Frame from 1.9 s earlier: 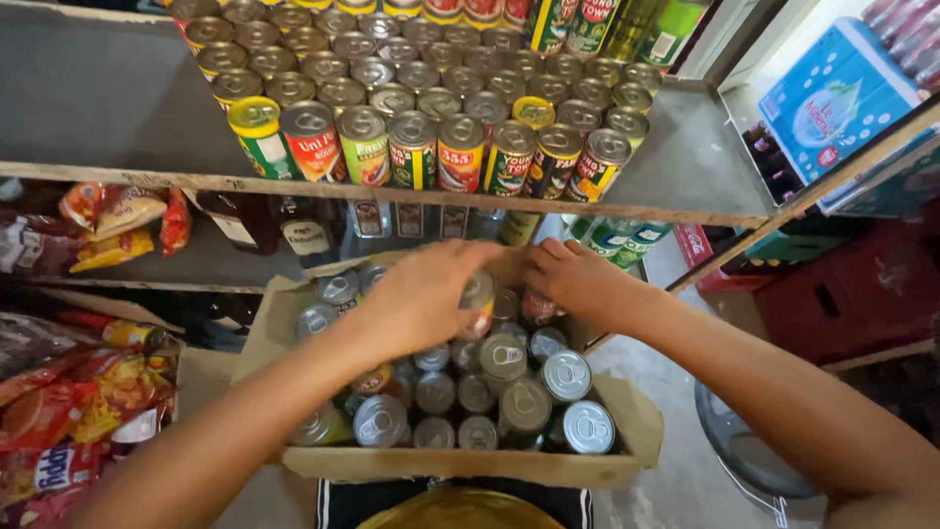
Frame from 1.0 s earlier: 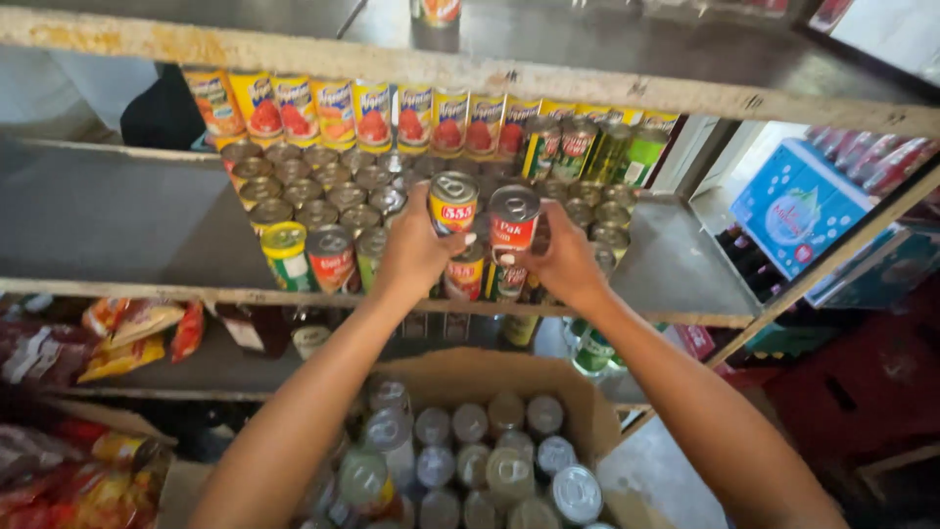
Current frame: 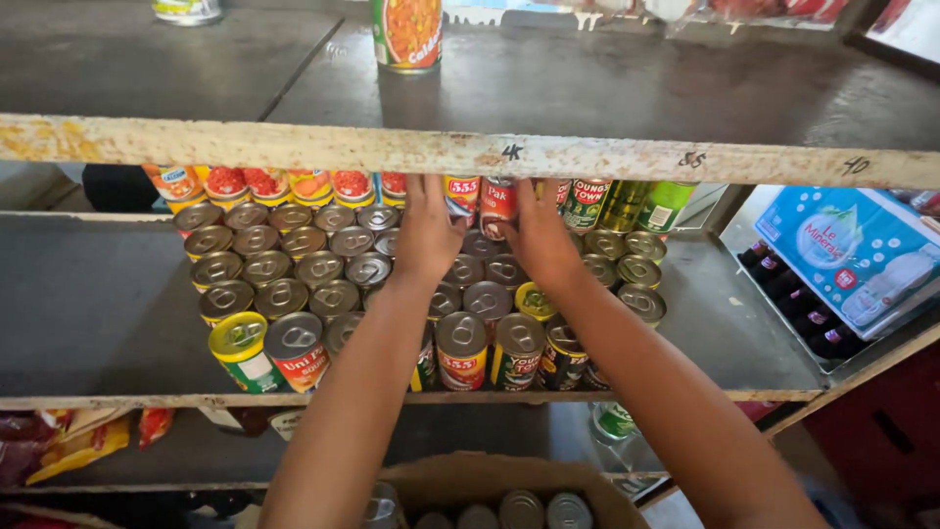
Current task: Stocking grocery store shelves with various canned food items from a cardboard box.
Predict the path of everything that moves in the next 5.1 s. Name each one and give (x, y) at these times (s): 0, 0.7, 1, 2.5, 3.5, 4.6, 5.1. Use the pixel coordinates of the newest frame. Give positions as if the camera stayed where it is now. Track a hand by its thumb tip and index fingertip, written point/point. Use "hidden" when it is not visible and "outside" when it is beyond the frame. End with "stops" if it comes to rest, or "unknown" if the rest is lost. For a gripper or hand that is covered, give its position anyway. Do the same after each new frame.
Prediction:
red and yellow 555 can: (461, 197) (454, 192) (453, 190) hidden (400, 227) stops
white label can: hidden hidden hidden hidden outside (354, 198) (358, 189)
dark green Young's Town can: hidden hidden hidden hidden (433, 499) (415, 197) (405, 190)
left hand: (466, 218)/(434, 159) (460, 217)/(442, 162) (454, 206)/(440, 171) (355, 528)/(350, 497) outside (355, 231)/(314, 168) (363, 215)/(334, 167)
right hand: (498, 227)/(515, 171) (502, 217)/(499, 183) (499, 219)/(492, 191) (470, 394)/(452, 361) outside (399, 229)/(405, 176) (392, 222)/(381, 178)

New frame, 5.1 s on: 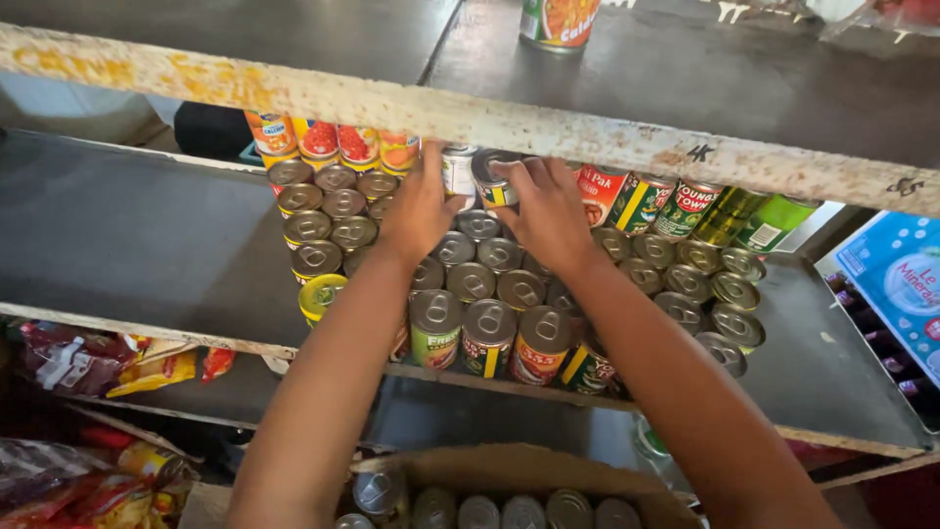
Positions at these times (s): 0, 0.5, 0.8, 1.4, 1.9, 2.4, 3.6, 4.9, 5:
white Young's Town can: hidden hidden hidden hidden hidden hidden outside (394, 239) (387, 225)
white Young's Town can: hidden hidden hidden hidden hidden hidden outside (483, 294) (481, 269)
left hand: (465, 201)/(446, 150) (460, 204)/(447, 144) (459, 205)/(456, 147) (462, 194)/(455, 144) (477, 201)/(485, 172) (500, 259)/(504, 249) outside (407, 284)/(376, 209) (396, 272)/(371, 203)
right hand: (497, 212)/(497, 167) (512, 205)/(513, 155) (514, 201)/(508, 154) (508, 196)/(503, 154) (591, 192)/(589, 169) (774, 516)/(760, 493) outside (485, 332)/(484, 247) (480, 305)/(486, 223)

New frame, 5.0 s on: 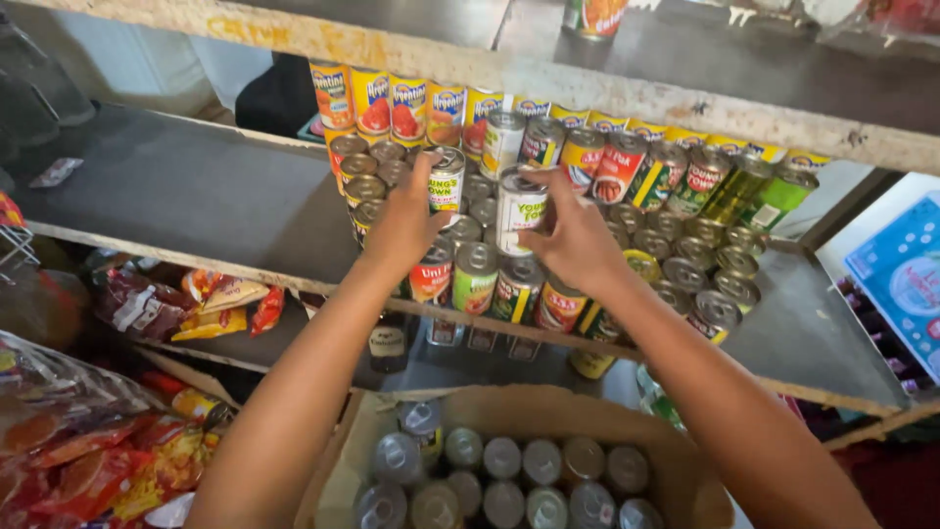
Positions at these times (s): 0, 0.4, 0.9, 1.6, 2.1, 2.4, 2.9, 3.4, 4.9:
white Young's Town can: (444, 181) (433, 166) (411, 126) (417, 128) (417, 126) (420, 127) hidden hidden (406, 129)
white Young's Town can: (521, 212) (473, 138) (458, 147) (457, 136) (456, 135) (459, 134) hidden hidden (449, 134)
red and yellow 555 can: (436, 507) (436, 507) (436, 507) (436, 507) (436, 507) (436, 507) (436, 507) hidden (382, 203)
light green Fresca can: outside outside outside outside outside outside outside outside (478, 230)
left hand: (450, 218)/(435, 159) (438, 194)/(424, 136) (424, 147)/(400, 102) (417, 156)/(401, 116) (418, 156)/(396, 110) (419, 150)/(393, 107) (430, 212)/(410, 186) (538, 507)/(552, 455) (391, 203)/(364, 150)
right hand: (519, 240)/(528, 173) (467, 158)/(480, 102) (453, 168)/(458, 113) (464, 172)/(456, 149) (468, 167)/(456, 143) (472, 168)/(455, 144) (520, 198)/(511, 187) (626, 458)/(611, 427) (477, 221)/(472, 184)

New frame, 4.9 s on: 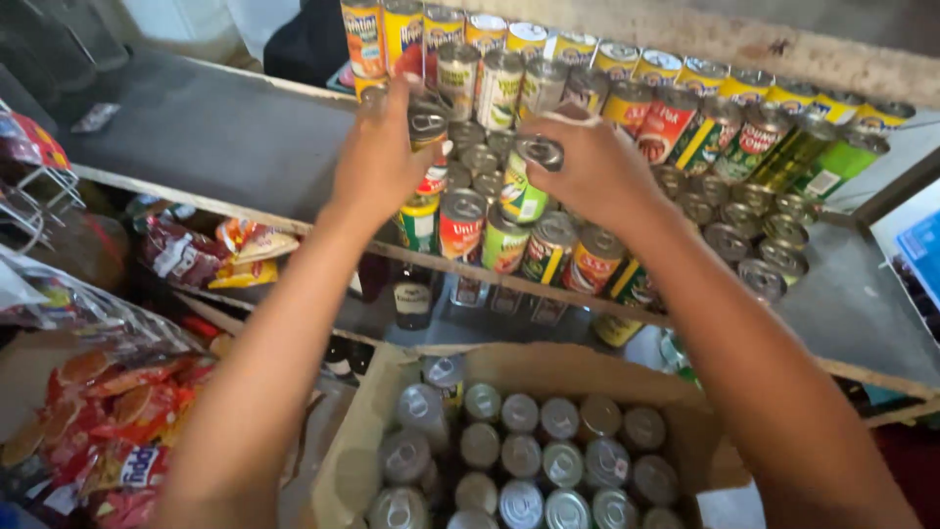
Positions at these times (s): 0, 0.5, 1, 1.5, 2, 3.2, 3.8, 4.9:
red and yellow 555 can: (427, 147) (369, 105) (368, 74) (364, 55) stops
light green Fresca can: (527, 179) (464, 143) (428, 110) (397, 61) (407, 72) (408, 60) stops
red Young's Town can: (471, 528) (471, 528) (471, 528) (471, 528) (471, 528) (471, 528) (471, 528) (657, 433)
red Young's Town can: outside outside outside outside outside outside outside (861, 451)
left hand: (438, 147)/(414, 86) (383, 134)/(340, 72) (375, 101)/(342, 39) (364, 77)/(330, 10) (369, 83)/(326, 31) (467, 204)/(458, 129) (651, 502)/(656, 463) (689, 469)/(678, 400)
right hand: (528, 169)/(525, 130) (497, 141)/(497, 121) (422, 116)/(430, 67) (387, 59)/(393, 30) (400, 65)/(403, 28) (482, 210)/(466, 169) (739, 509)/(743, 481) (923, 515)/(925, 435)

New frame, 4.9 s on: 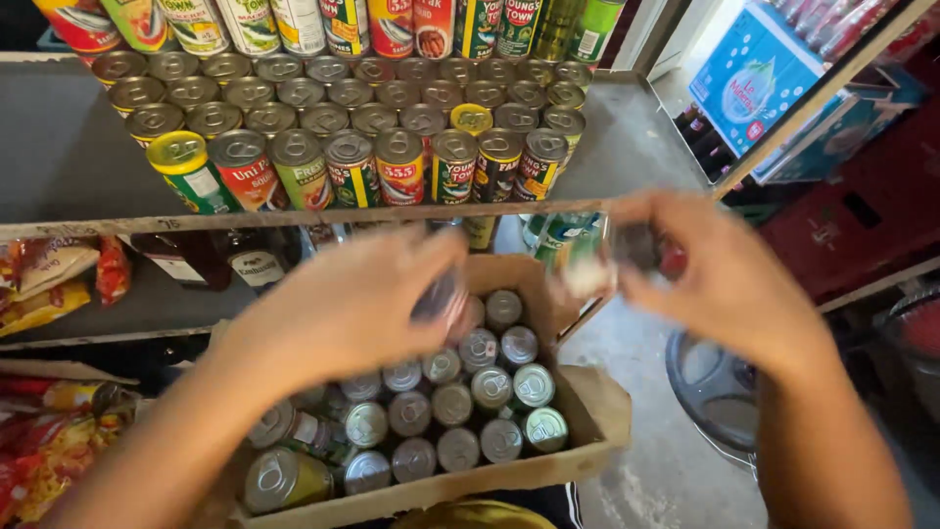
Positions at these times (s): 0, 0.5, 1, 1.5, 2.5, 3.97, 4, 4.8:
red Young's Town can: (444, 301) (511, 82) (534, 57) (547, 34) (557, 23) stops
red Young's Town can: (609, 257) (577, 96) (624, 49) (594, 35) (597, 28) stops
can with white back label: hidden hidden hidden hidden hidden (309, 376) (312, 371) (480, 97)
dark and yellow Young's Town can: hidden hidden hidden hidden hidden (314, 324) (320, 319) (556, 98)
left hand: (462, 318)/(445, 267) (527, 83)/(520, 45) (546, 83)/outside (549, 54)/outside (560, 22)/outside (307, 402)/(292, 348) (310, 402)/(297, 344) (490, 96)/(475, 24)
right hand: (623, 283)/(616, 225) (572, 93)/(581, 55) (593, 70)/(666, 12) (586, 60)/outside (608, 60)/outside (327, 357)/(304, 332) (330, 358)/(309, 333) (549, 93)/(556, 53)

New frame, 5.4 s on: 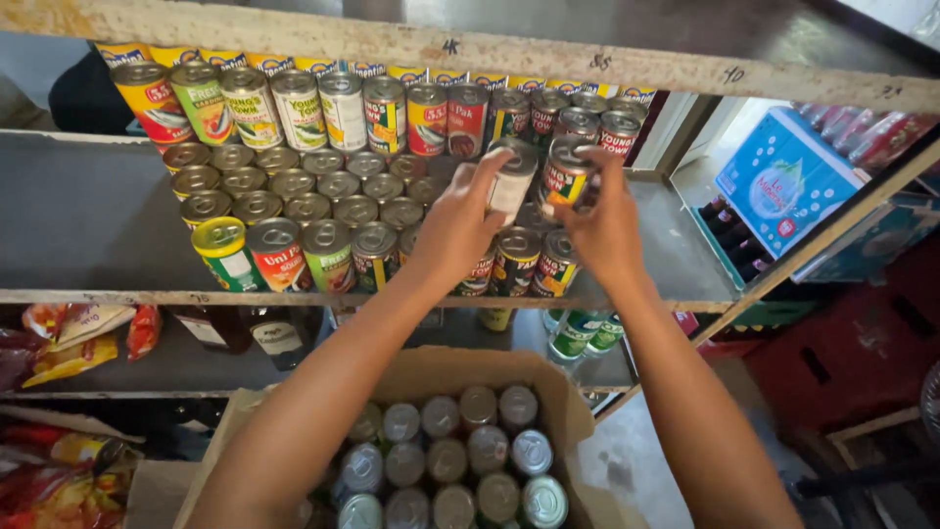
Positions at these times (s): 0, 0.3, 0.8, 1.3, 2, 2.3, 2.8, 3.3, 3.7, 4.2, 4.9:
can with white back label: (510, 179) (506, 128) (490, 140) (491, 132) (490, 131) (481, 140) stops
dark and yellow Young's Town can: (566, 175) (544, 131) (531, 153) (529, 139) (528, 136) (523, 142) stops
yellow label can: outside outside outside outside outside outside outside outside (290, 461) (332, 265) (382, 197)
green and white label can: (282, 513) (282, 513) (282, 513) (282, 513) (282, 513) (282, 513) (282, 513) (282, 513) (252, 506) (433, 216) (456, 167)
left hand: (502, 218)/(505, 151) (499, 158)/(499, 94) (491, 173)/(472, 112) (494, 168)/(484, 158) (486, 162)/(479, 153) (481, 146)/(475, 127) (401, 285)/(399, 251) outside outside (310, 296)/(263, 238) (383, 236)/(360, 173)
right hand: (552, 206)/(583, 155) (532, 158)/(560, 111) (523, 172)/(552, 128) (512, 185)/(520, 167) (516, 172)/(525, 161) (522, 171)/(525, 169) (527, 169)/(531, 173) (329, 455)/(299, 427) (260, 528)/(207, 509) (423, 247)/(416, 184) (444, 207)/(458, 144)

